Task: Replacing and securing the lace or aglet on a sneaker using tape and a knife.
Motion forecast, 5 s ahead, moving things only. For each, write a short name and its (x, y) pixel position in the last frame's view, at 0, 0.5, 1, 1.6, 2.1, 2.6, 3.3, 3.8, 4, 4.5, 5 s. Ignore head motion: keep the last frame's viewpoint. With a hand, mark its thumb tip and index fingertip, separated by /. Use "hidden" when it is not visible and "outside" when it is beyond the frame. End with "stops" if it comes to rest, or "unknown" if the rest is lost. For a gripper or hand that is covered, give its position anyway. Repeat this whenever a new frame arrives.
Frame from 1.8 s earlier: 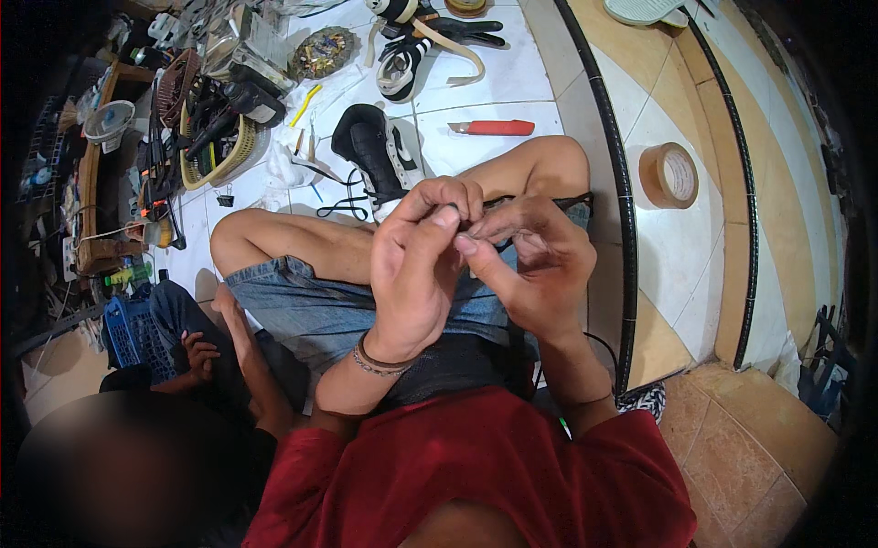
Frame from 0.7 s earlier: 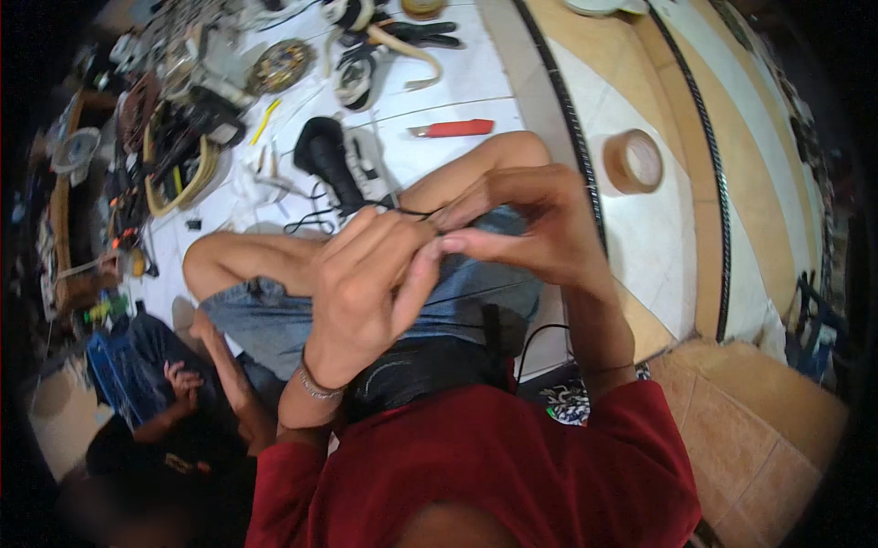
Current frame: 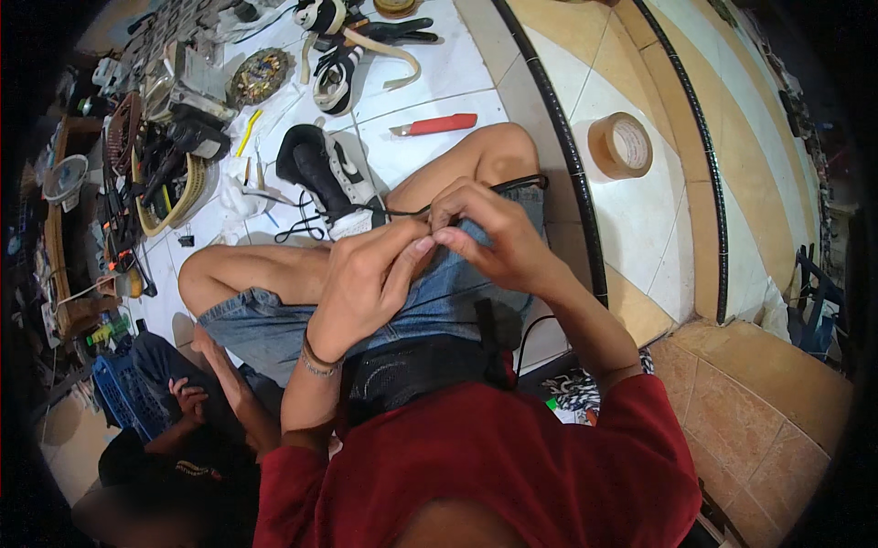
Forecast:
brown packing tape roll: (620, 145) (620, 145) (566, 177) (410, 208) (388, 229) (392, 237) (377, 240) (377, 242) (371, 240) (377, 256) (373, 266)
black shoelace: (423, 215) (446, 214) (441, 202) (529, 185) (509, 190) (490, 194) (473, 198) stops
left hand: (423, 241)/(421, 239) (424, 247)/(416, 265) (390, 189)/(402, 191) (341, 146)/(392, 147) (315, 166)/(348, 166) (334, 159)/(354, 168) (333, 157)/(347, 160) (332, 162)/(352, 154) (329, 155)/(347, 155) (341, 161)/(360, 180) (326, 172)/(357, 146)
right hand: (436, 240)/(440, 221) (501, 206)/(508, 184) (594, 208)/(582, 196) (455, 254)/(446, 190) (429, 296)/(435, 208) (420, 320)/(456, 218) (412, 308)/(438, 225) (408, 315)/(440, 226) (410, 313)/(432, 238) (406, 336)/(424, 222) (411, 344)/(431, 265)

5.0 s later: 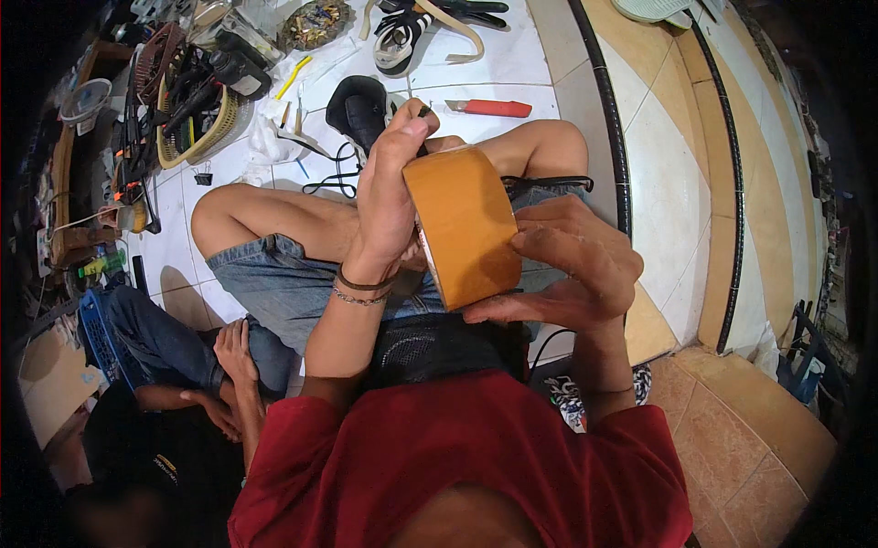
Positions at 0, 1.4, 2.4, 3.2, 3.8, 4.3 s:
brown packing tape roll: (461, 226) (454, 196) (457, 201) (463, 192) stops
black shoelace: (540, 182) (517, 184) (520, 183) (540, 181) hidden hidden
left hand: (401, 124)/(427, 108) (401, 110)/(413, 101) (405, 108)/(427, 115) (419, 109)/(441, 127) (414, 109)/(422, 126) (417, 105)/(421, 126)
right hand: (468, 317)/(521, 237) (522, 230)/(530, 202) (556, 184)/(553, 170) (587, 94)/(594, 80) (524, 205)/(522, 182) (524, 203)/(529, 187)

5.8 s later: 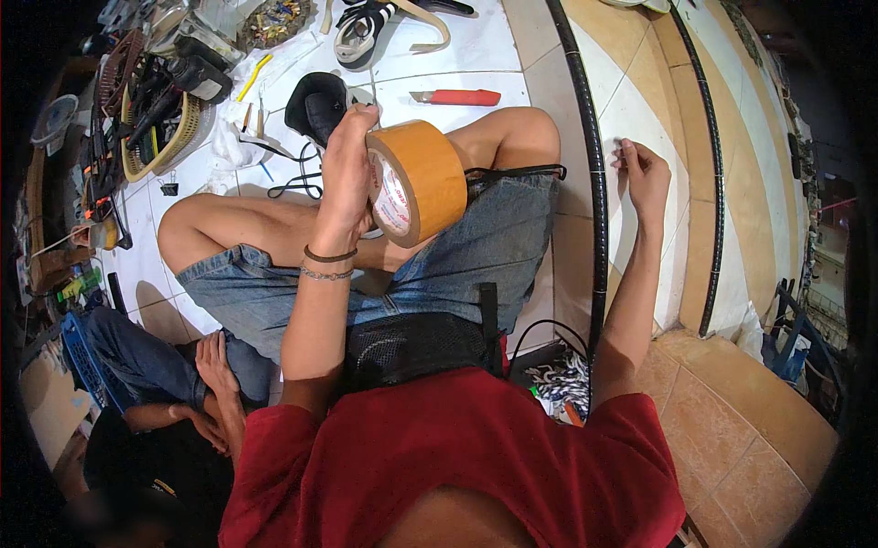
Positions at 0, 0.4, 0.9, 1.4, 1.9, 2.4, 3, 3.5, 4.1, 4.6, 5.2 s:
brown packing tape roll: (416, 182) (418, 183) (420, 182) (421, 179) (421, 179) (426, 174) (452, 173) (451, 154) (489, 193) (485, 236) (450, 206)
red utility knife: (458, 97) (458, 97) (458, 97) (458, 97) (458, 97) (458, 97) (458, 97) (458, 97) (458, 97) (458, 97) (436, 97)
black shoelace: (505, 173) (499, 172) (498, 172) (554, 169) (522, 171) (493, 174) (409, 219) (414, 214) (426, 199) (523, 180) (523, 180)
strip of brown tape: hidden hidden hidden hidden hidden hidden (512, 162) (524, 166) hidden hidden (477, 176)
left hand: (366, 107)/(379, 119) (368, 107)/(378, 122) (369, 109)/(377, 129) (373, 105)/(380, 124) (382, 109)/(397, 121) (392, 106)/(411, 123) (437, 129)/(444, 146) (432, 137)/(433, 153) (411, 178)/(393, 147) (503, 219)/(502, 198) (459, 180)/(472, 159)
right hand: (617, 138)/(615, 147) (632, 142)/(634, 146) (549, 173)/(560, 155) (465, 193)/(471, 171) (457, 203)/(474, 165) (475, 213)/(479, 198) (506, 173)/(531, 127) (549, 171)/(559, 158) (533, 195)/(543, 180) (514, 215)/(525, 189) (439, 112)/(437, 84)

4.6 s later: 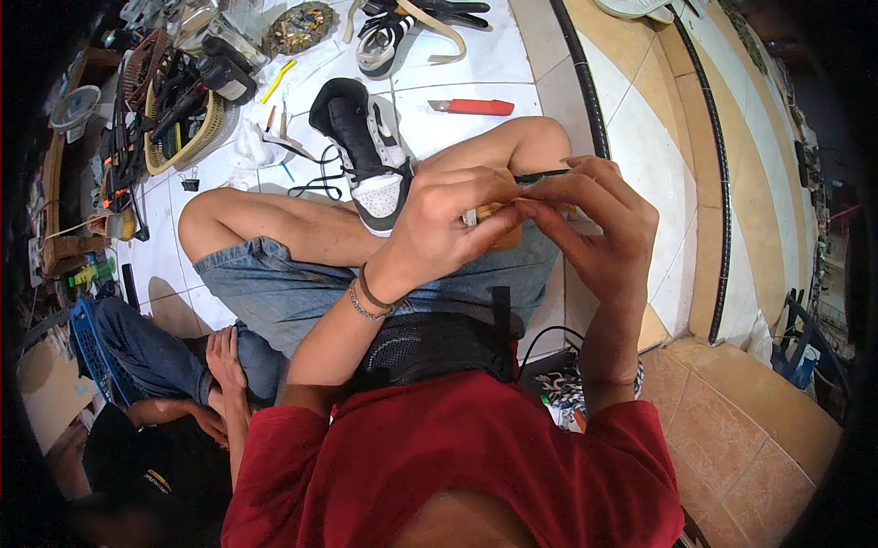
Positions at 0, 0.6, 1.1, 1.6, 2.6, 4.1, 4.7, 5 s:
brown packing tape roll: (499, 230) (465, 200) (468, 117) (473, 148) (515, 176) (563, 290) (558, 302) (565, 303)
red utility knife: (473, 105) (453, 107) (569, 98) (504, 144) (562, 185) (587, 304) (585, 312) (588, 312)
strip of brown tape: hidden (497, 168) (496, 56) (507, 93) (567, 135) (607, 247) stops
left hand: (517, 215)/(515, 195) (476, 175)/(488, 156) (473, 66)/(479, 54) (485, 92)/(489, 84) (534, 132)/(538, 128) (625, 235)/(617, 218) (597, 276)/(580, 250) (573, 312)/(557, 284)
right hand: (527, 210)/(537, 185) (456, 122)/(455, 95) (564, 101)/(554, 89) (508, 162)/(523, 133) (516, 197)/(539, 163) (580, 282)/(568, 297) (583, 290)/(565, 303) (585, 294)/(572, 304)

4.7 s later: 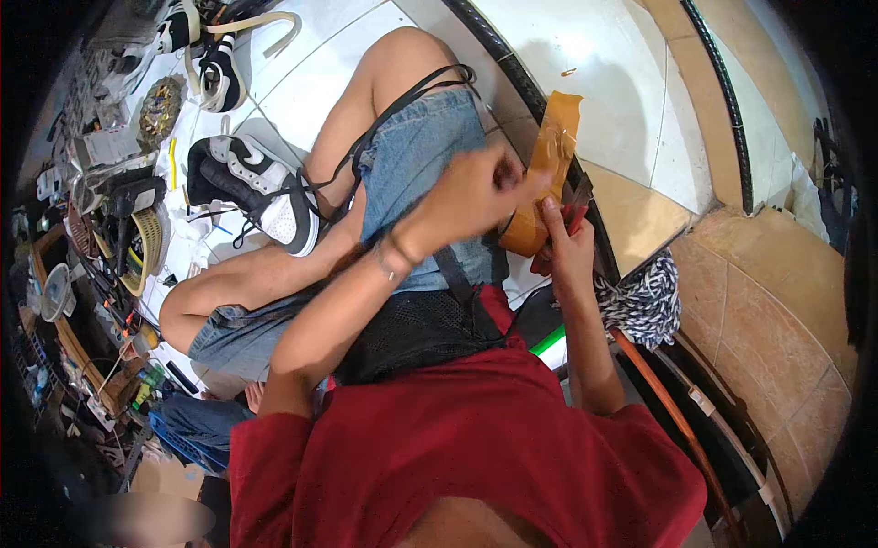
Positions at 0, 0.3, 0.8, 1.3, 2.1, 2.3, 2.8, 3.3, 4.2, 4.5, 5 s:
brown packing tape roll: (527, 222) (534, 221) (535, 211) (535, 216) (519, 81) (554, 16) (532, 5) stops
red utility knife: (576, 214) (580, 212) (583, 179) (581, 186) (661, 144) stops
black shoelace: (391, 112) (391, 112) (391, 112) (391, 112) (391, 112) (391, 112) (391, 112) (414, 109) (306, 92) (309, 93) (293, 86)
strip of brown tape: (557, 134) (557, 134) (557, 134) (557, 134) (557, 134) (555, 133) (546, 143) (533, 159) (501, 170) (491, 163) (484, 160)
left hand: (553, 179)/(521, 152) (541, 233)/(517, 200) (546, 227)/(519, 166) (547, 236)/(517, 180) (522, 112)/(522, 62) (576, 33)/outside (503, 70)/(502, 39) (402, 117)/(394, 108) (269, 104)/(270, 89) (300, 92)/(292, 80) outside
right hand: (551, 197)/(538, 217) (555, 201)/(548, 215) (584, 191)/(582, 175) (595, 205)/(590, 196) (584, 106)/(590, 78) (575, 103)/(581, 85) (635, 180)/(653, 180) (589, 169)/(605, 168) (559, 174)/(571, 170) (545, 166)/(558, 160) (538, 167)/(550, 160)

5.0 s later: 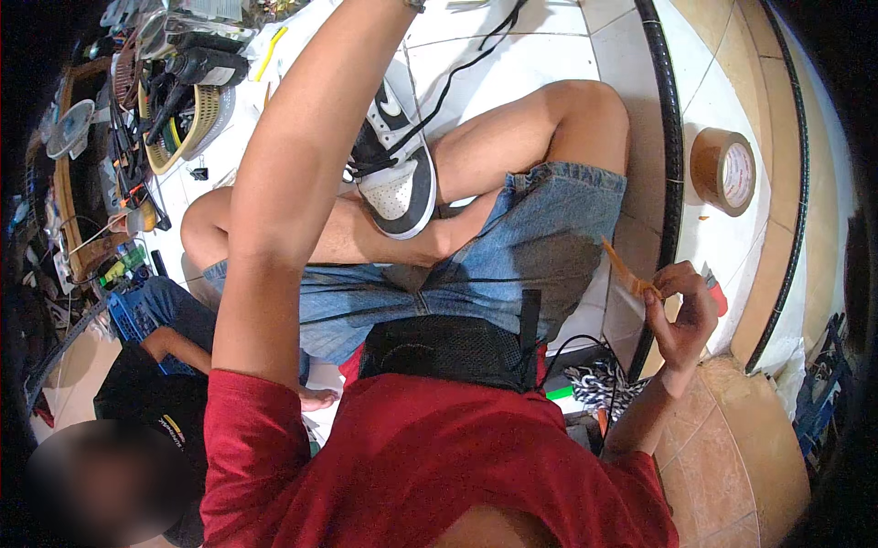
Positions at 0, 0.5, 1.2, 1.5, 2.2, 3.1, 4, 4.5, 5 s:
black shoelace: (466, 63) (493, 43) (519, 143) (529, 214) (529, 245) (496, 248) (459, 247) (455, 241) (465, 162)
strip of brown tape: (627, 271) (624, 268) (645, 337) (586, 395) (543, 415) (543, 398) (524, 370) (492, 349) (515, 354)
left hand: outside (475, 39)/(494, 36) (546, 169)/(546, 148) (553, 248)/(559, 222) (547, 283)/(568, 257) (517, 278)/(551, 265) (499, 281)/(535, 263) (504, 283)/(526, 252) (498, 280)/(525, 264)
right hand: (648, 289)/(662, 292) (643, 285)/(659, 286) (653, 342)/(674, 338) (594, 351)/(621, 332) (583, 350)/(607, 343) (577, 303)/(592, 296) (548, 306)/(583, 258) (553, 282)/(566, 272) (554, 271)/(570, 269)

